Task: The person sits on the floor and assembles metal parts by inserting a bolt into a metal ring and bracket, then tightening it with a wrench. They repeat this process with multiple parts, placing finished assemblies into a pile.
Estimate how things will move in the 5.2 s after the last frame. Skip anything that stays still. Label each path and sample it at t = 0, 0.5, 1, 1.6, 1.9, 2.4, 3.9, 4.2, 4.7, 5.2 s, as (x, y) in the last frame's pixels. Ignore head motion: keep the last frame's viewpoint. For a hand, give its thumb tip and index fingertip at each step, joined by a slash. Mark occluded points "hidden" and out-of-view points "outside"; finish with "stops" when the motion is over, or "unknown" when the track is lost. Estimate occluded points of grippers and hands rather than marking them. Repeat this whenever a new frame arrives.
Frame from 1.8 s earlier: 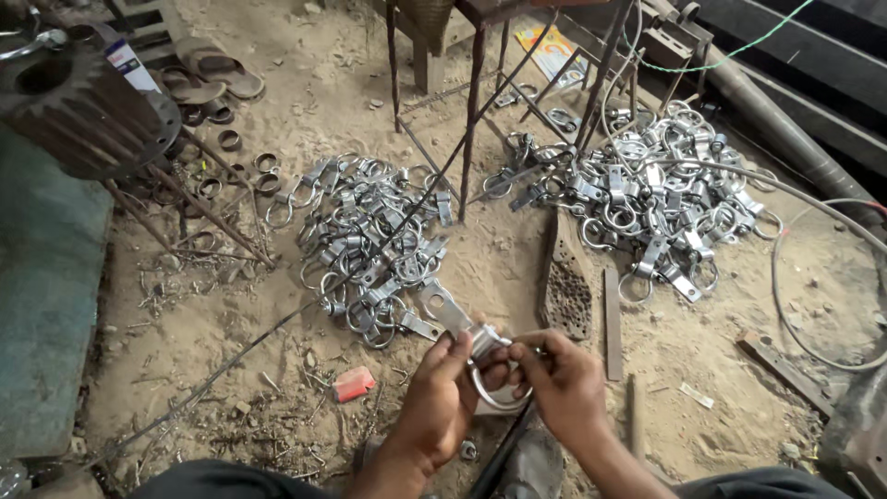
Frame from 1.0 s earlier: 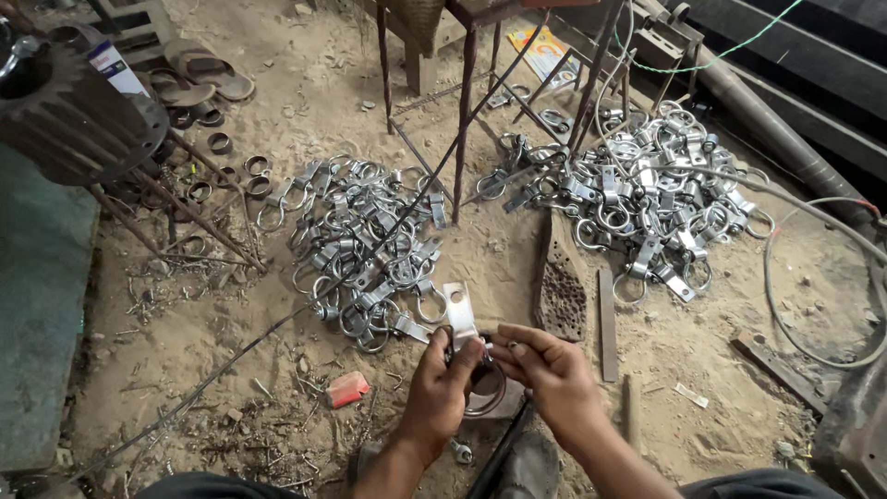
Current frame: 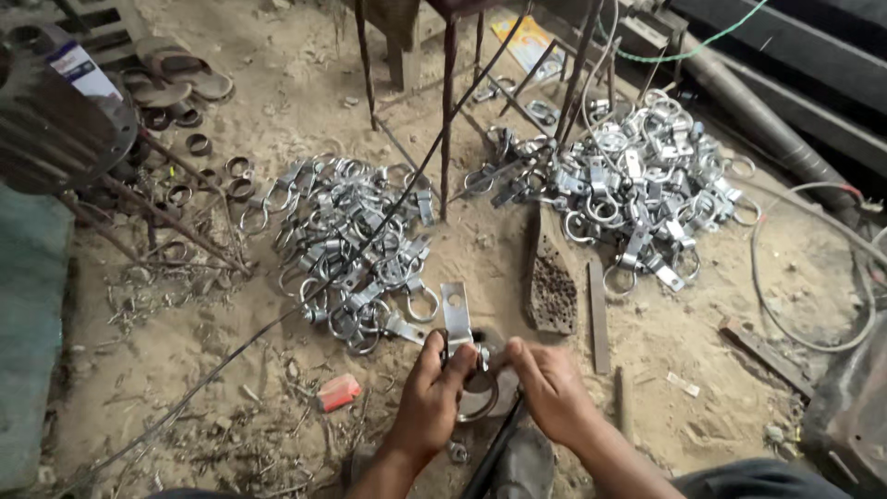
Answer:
silver metal ring and bracket assembly: (466, 352) (465, 357) (470, 365) (454, 347) (416, 337) (385, 319) (450, 404) (436, 370) (435, 352) (435, 362)
small open-end wrench: (457, 453) (457, 453) (457, 453) (457, 453) hidden hidden (502, 401) (479, 380) (475, 365) (476, 379)
left hand: (466, 349)/(466, 342) (464, 352)/(461, 341) (473, 357)/(471, 344) (455, 340)/(458, 343) (409, 322)/(419, 321) (382, 307)/(395, 313) (451, 372)/(446, 406) (423, 333)/(424, 373) (427, 343)/(432, 369) (410, 337)/(426, 353)
right hand: (511, 342)/(492, 361) (486, 367)/(491, 366) (484, 369)/(487, 365) (500, 355)/(493, 374) (437, 441)/(435, 442) (418, 433)/(417, 433) (512, 402)/(515, 395) (490, 382)/(508, 408) (484, 373)/(501, 412) (489, 386)/(490, 383)

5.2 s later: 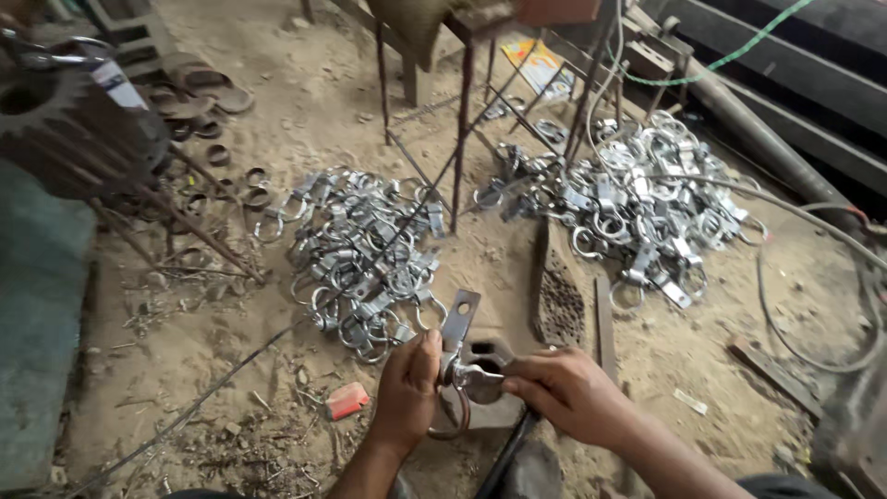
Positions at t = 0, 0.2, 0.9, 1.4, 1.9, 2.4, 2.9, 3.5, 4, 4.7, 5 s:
silver metal ring and bracket assembly: (453, 365) (453, 376) (412, 342) (440, 352) (459, 367) (472, 369) (470, 339) (451, 363) (453, 369) (438, 347) (447, 355)
small open-end wrench: (496, 378) (497, 392) (439, 376) (487, 367) (499, 366) (499, 376) (496, 372) (491, 366) (485, 375) (487, 369) (492, 371)
left hand: (430, 340)/(444, 356) (435, 351)/(442, 348) (395, 309)/(403, 323) (416, 329)/(425, 346) (438, 334)/(448, 358) (453, 336)/(462, 349) (445, 329)/(446, 351) (435, 321)/(449, 359) (436, 331)/(454, 368) (425, 326)/(431, 359) (427, 325)/(439, 365)
right hand: (508, 386)/(508, 384) (506, 394)/(517, 395) (488, 371)/(478, 380) (511, 377)/(501, 361) (508, 378)/(502, 371) (512, 383)/(509, 373) unknown

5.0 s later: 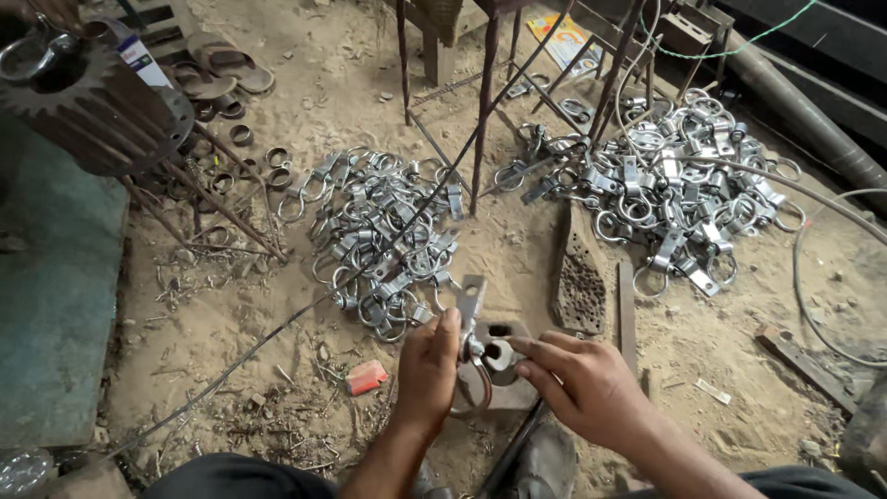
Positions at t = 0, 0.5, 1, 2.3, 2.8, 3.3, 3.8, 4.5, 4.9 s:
silver metal ring and bracket assembly: (470, 342) (482, 369) (476, 351) (477, 349) (487, 376) (472, 343) (477, 356) (484, 372) (479, 354)
small open-end wrench: (516, 360) (515, 371) (516, 364) (516, 361) (519, 375) (501, 395) (514, 367) (516, 380) (503, 375)
left hand: (450, 312)/(461, 352) (472, 324)/(489, 352) (462, 316)/(475, 352) (454, 314)/(476, 347) (475, 333)/(495, 353) (453, 324)/(458, 355) (460, 321)/(466, 359) (469, 330)/(480, 364) (458, 323)/(471, 356)
right hand: (522, 366)/(512, 343) (518, 374)/(507, 366) (518, 368)/(506, 346) (522, 367)/(512, 348) (520, 382)/(512, 363) (498, 378)/(482, 397) (515, 375)/(504, 351) (510, 385)/(515, 383) (495, 386)/(505, 404)

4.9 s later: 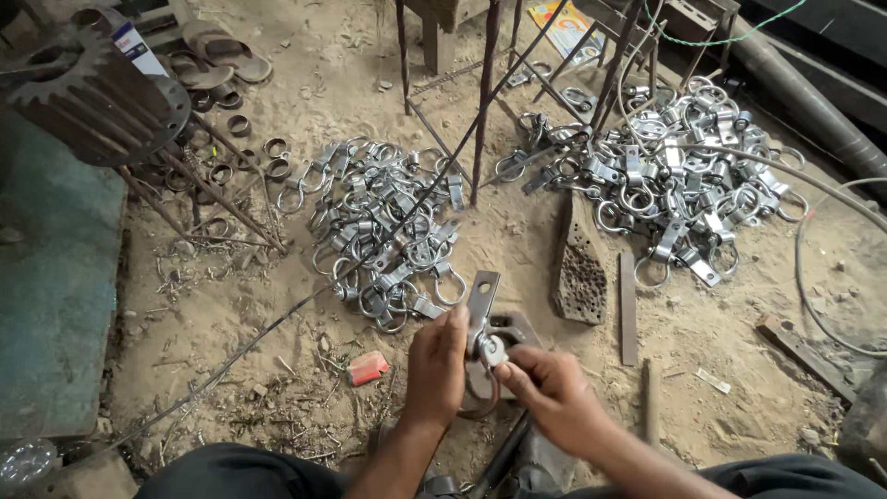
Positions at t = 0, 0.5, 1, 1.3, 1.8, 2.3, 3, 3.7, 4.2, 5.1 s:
silver metal ring and bracket assembly: (480, 342) (487, 338) (488, 333) (489, 339) (481, 341) (471, 331) (454, 333) (466, 321) (465, 325) (448, 320)
small open-end wrench: (503, 363) (521, 354) (520, 354) (523, 348) (518, 357) (571, 350) (495, 360) (516, 342) (529, 334) (513, 334)
left hand: (458, 312)/(471, 344) (478, 309)/(495, 328) (490, 325)/(499, 323) (494, 330)/(501, 321) (481, 315)/(487, 338) (464, 308)/(475, 331) (442, 301)/(454, 335) (415, 292)/(469, 317) (436, 297)/(465, 319) (432, 302)/(457, 308)
right hand: (495, 374)/(505, 392) (503, 374)/(499, 375) (503, 369)/(491, 372) (510, 363)/(503, 369) (497, 389)/(497, 382) (555, 311)/(549, 318) (492, 392)/(493, 374) (532, 354)/(524, 353) (527, 352)/(526, 362) (513, 346)/(504, 340)

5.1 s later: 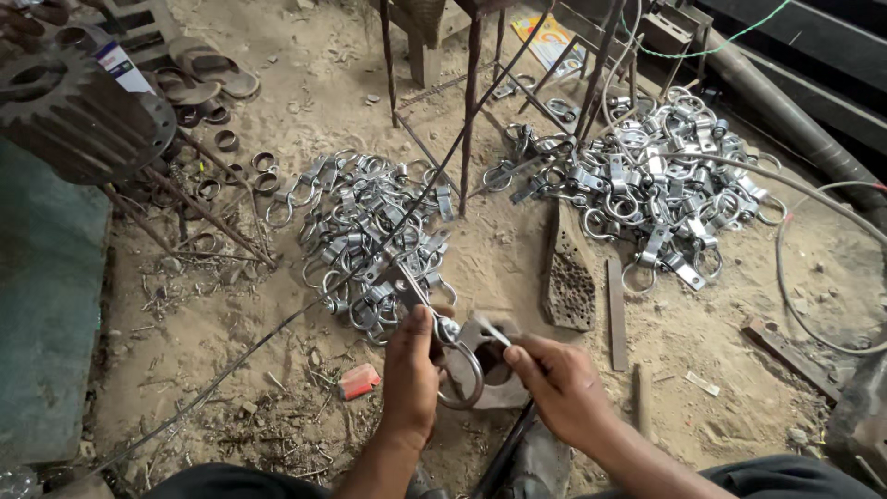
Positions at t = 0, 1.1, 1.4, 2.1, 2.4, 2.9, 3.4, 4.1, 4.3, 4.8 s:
silver metal ring and bracket assembly: (439, 330) (454, 364) (453, 352) (471, 337) (484, 355) (477, 345) (472, 337) (484, 337) (486, 344) (494, 348)
small open-end wrench: (504, 342) (496, 372) (509, 355) (510, 335) (512, 330) (513, 335) (512, 342) (530, 314) (527, 318) (531, 310)
left hand: (423, 313)/(449, 318) (436, 313)/(465, 358) (429, 311)/(460, 350) (472, 330)/(479, 321) (482, 340)/(492, 320) (480, 334)/(475, 312) (458, 318)/(473, 324) (454, 321)/(468, 298) (488, 342)/(462, 291) (480, 370)/(486, 299)
right hand: (504, 354)/(495, 349) (510, 376)/(498, 364) (520, 361)/(514, 350) (502, 353)/(497, 371) (509, 353)/(502, 370) (504, 361)/(505, 369) (503, 363)/(502, 362) (521, 344)/(509, 354) (519, 347)/(508, 355) (524, 335)/(514, 349)

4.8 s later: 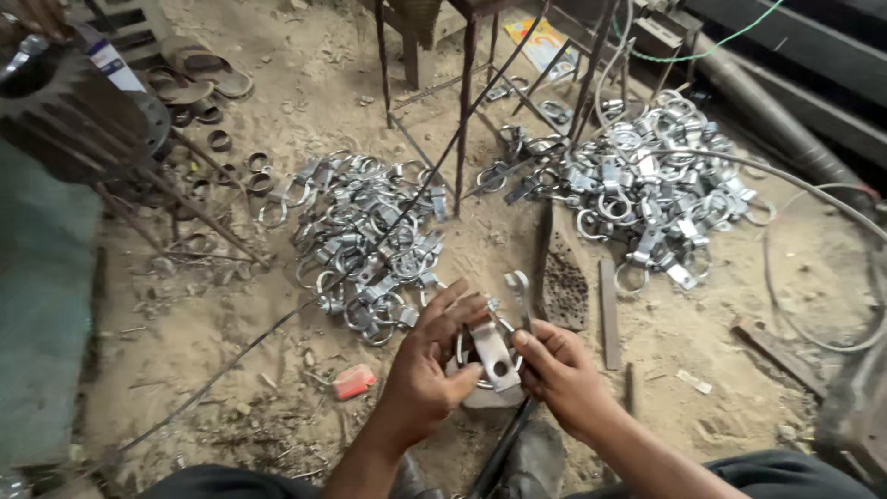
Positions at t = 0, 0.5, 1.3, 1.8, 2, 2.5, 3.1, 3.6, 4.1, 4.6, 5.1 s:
silver metal ring and bracket assembly: (489, 347) (491, 355) (448, 336) (453, 335) (450, 332) (443, 331) (451, 352) (448, 329) (463, 330) (487, 344) (479, 339)
small open-end wrench: (525, 309) (527, 319) (490, 354) (497, 344) (494, 342) (485, 355) (488, 361) (510, 337) (503, 332) (513, 309) (518, 307)
left hand: (476, 368)/(481, 298) (482, 378)/(474, 301) (417, 312)/(450, 331) (445, 314)/(467, 327) (441, 316)/(458, 323) (427, 308)/(451, 331) (438, 310)/(454, 340) (449, 312)/(455, 323) (460, 312)/(469, 320) (469, 345)/(485, 300) (470, 346)/(465, 287)
right hand: (518, 334)/(509, 347) (516, 345)/(500, 350) (489, 372)/(490, 356) (499, 356)/(496, 355) (508, 350)/(504, 347) (500, 368)/(492, 355) (508, 370)/(502, 361) (498, 367)/(511, 354) (500, 351)/(497, 341) (518, 333)/(502, 330) (517, 332)/(506, 334)

